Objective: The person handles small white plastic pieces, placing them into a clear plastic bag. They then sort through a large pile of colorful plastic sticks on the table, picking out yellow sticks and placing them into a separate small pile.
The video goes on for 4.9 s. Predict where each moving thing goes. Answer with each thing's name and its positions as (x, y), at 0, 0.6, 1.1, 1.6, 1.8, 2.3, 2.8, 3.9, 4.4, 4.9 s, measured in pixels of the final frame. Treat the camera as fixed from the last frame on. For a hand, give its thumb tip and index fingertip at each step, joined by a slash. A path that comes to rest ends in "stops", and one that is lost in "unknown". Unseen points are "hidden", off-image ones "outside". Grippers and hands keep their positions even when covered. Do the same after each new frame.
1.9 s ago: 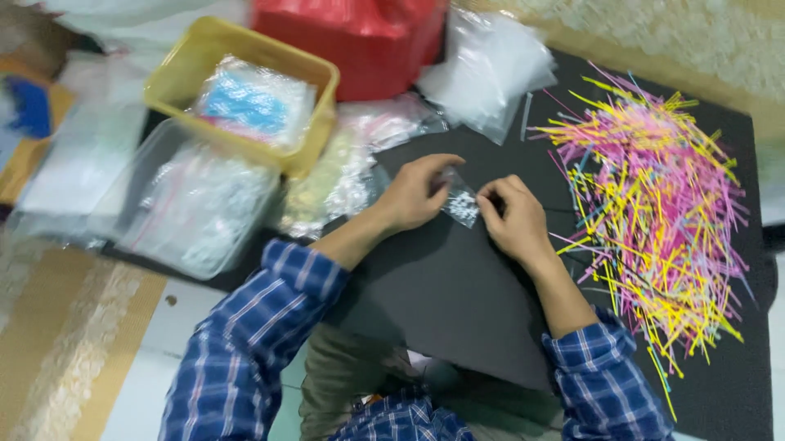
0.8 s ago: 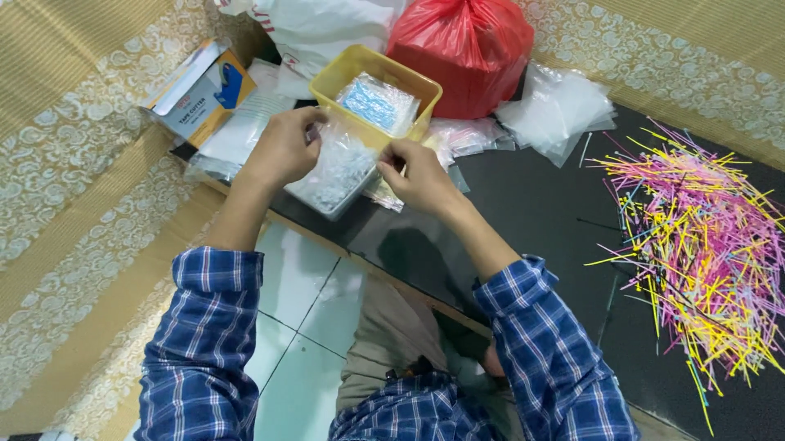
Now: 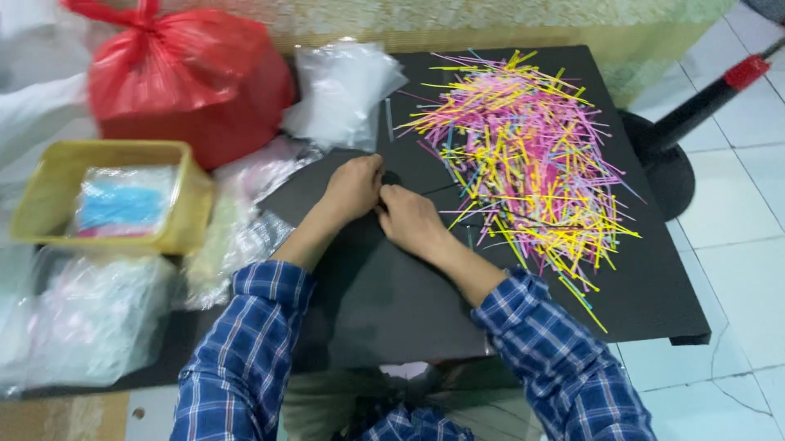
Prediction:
left hand: (376, 176)/(380, 174) (392, 178)/(393, 172) (392, 181)/(396, 171) (393, 185)/(395, 173) (393, 188)/(395, 177) (394, 187)/(393, 179) (372, 186)/(376, 170) (374, 181)/(379, 174) (457, 123)/(443, 93) (476, 161)/(474, 134)
right hand: (383, 211)/(384, 204) (397, 212)/(394, 210) (398, 213)/(395, 213) (400, 214)/(400, 216) (402, 213)/(400, 214) (398, 208)/(396, 210) (396, 182)/(400, 162) (409, 189)/(407, 184) (461, 150)/(459, 143) (478, 142)/(477, 137)

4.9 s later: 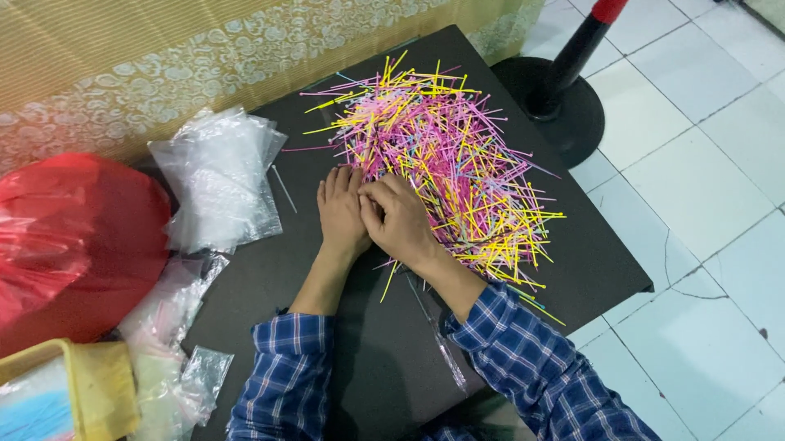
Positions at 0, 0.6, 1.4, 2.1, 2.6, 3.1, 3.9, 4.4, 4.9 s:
small bunch of yellow sticks: hidden hidden hidden hidden hidden hidden (394, 176) (359, 173) (380, 182)
left hand: (376, 201)/(363, 172) (384, 184)/(380, 184) (393, 191)/(390, 192) (391, 193)/(389, 191) (388, 194)/(388, 193) (386, 191)/(386, 184) (390, 176)/(392, 164) (352, 160)/(371, 169) (382, 169)/(397, 167)
right hand: (363, 200)/(360, 194) (460, 144)/(470, 171) (449, 188)/(456, 192) (430, 177)/(432, 174) (426, 179)/(427, 178) (417, 178)/(424, 182) (410, 182)/(405, 182) (448, 185)/(437, 165) (410, 179)/(404, 171)

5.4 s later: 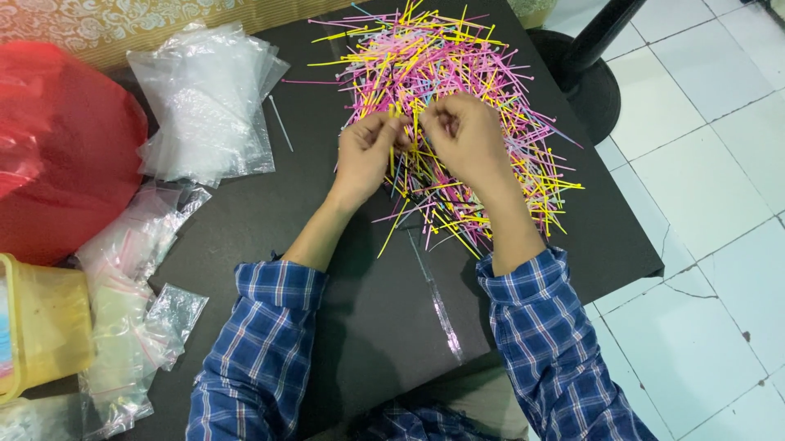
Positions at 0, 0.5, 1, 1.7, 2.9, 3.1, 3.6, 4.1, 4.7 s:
small bunch of yellow sticks: (392, 135) (381, 126) (390, 125) (397, 134) (373, 130) (374, 130) (390, 133) (385, 132) (370, 125)
left hand: (395, 119)/(410, 117) (380, 113)/(396, 111) (388, 116)/(403, 113) (396, 119)/(409, 115) (372, 108)/(387, 110) (371, 109)/(386, 111) (386, 115)/(395, 113) (386, 117)/(398, 113) (366, 102)/(382, 100)
right hand: (423, 119)/(423, 119) (432, 151)/(432, 151) (437, 134)/(434, 131) (432, 124)/(425, 118) (418, 131)/(424, 133) (421, 127)/(421, 131) (398, 129)/(403, 131) (396, 127)/(396, 130) (390, 128)/(387, 117)

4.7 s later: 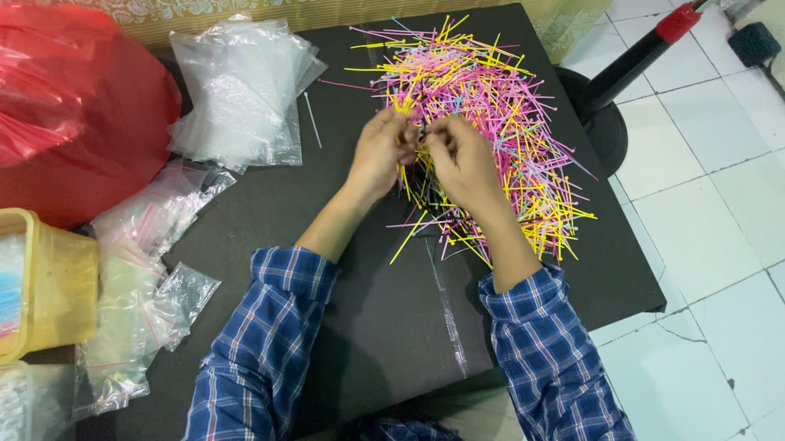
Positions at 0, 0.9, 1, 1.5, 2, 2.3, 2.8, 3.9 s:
small bunch of yellow sticks: (404, 135) (375, 126) (372, 126) (385, 125) (401, 167) (387, 155) hidden (284, 236)
left hand: (403, 113)/(418, 113) (361, 105)/(373, 101) (357, 104)/(369, 100) (381, 108)/(394, 95) (409, 152)/(425, 125) (391, 131)/(378, 96) (296, 211)/(273, 159) (402, 203)/(415, 187)
right hand: (427, 140)/(424, 129) (400, 171)/(400, 178) (400, 170)/(401, 179) (457, 140)/(457, 147) (424, 144)/(403, 126) (421, 140)/(412, 133) (491, 109)/(487, 119) (447, 173)/(449, 177)

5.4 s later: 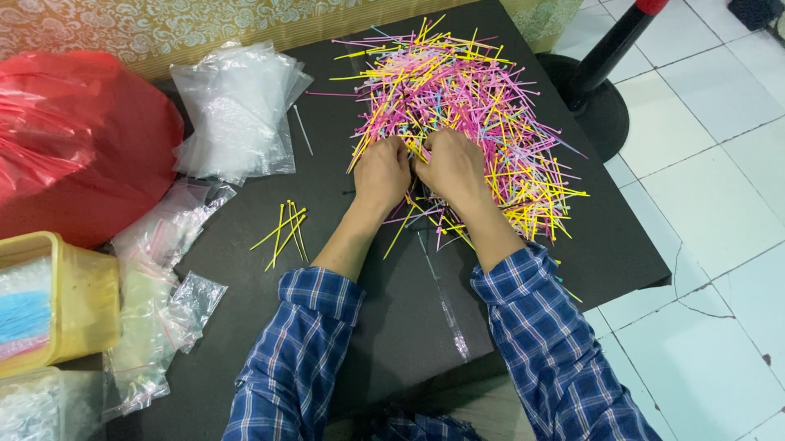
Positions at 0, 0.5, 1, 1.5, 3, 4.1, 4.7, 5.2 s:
small bunch of yellow sticks: hidden (430, 146) (422, 135) (425, 138) (414, 152) (415, 153) (391, 133) (394, 131)
left hand: (404, 155)/(405, 154) (402, 155)/(407, 150) (412, 136)/(417, 129) (401, 132)/(404, 124) (408, 133)/(423, 139) (416, 129)/(427, 136) (385, 116)/(397, 115) (396, 120)/(405, 119)
right hand: (415, 158)/(426, 153) (433, 148)/(434, 151) (426, 141)/(423, 141) (428, 133)/(424, 129) (416, 123)/(415, 119) (419, 121)/(412, 115) (400, 149)/(399, 152) (406, 139)/(398, 153)

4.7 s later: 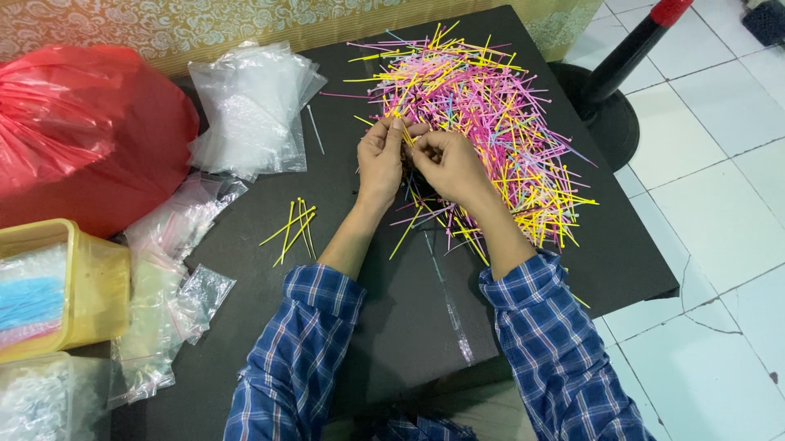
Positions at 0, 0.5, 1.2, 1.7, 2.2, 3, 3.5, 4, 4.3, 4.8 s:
small bunch of yellow sticks: (404, 137) (406, 135) (403, 137) (305, 167) (286, 221) (283, 237) stops
yellow plastic stick: hidden hidden hidden hidden hidden hidden (388, 150) (399, 144) (405, 145) (426, 144)
left hand: (398, 120)/(410, 119) (408, 124)/(418, 123) (402, 121)/(414, 121) (305, 170)/(304, 172) (292, 214)/(272, 224) (365, 143)/(361, 143) (392, 155)/(385, 155) (395, 156)/(390, 159) (407, 152)/(405, 163) (426, 155)/(426, 163)
right hand: (412, 153)/(410, 156) (418, 143)/(409, 157) (427, 138)/(423, 153) (432, 131)/(440, 127) (438, 133)/(443, 134) (473, 129)/(475, 131) (439, 148)/(443, 147) (436, 150)/(439, 145) (443, 144)/(444, 143) (444, 136)/(443, 137)

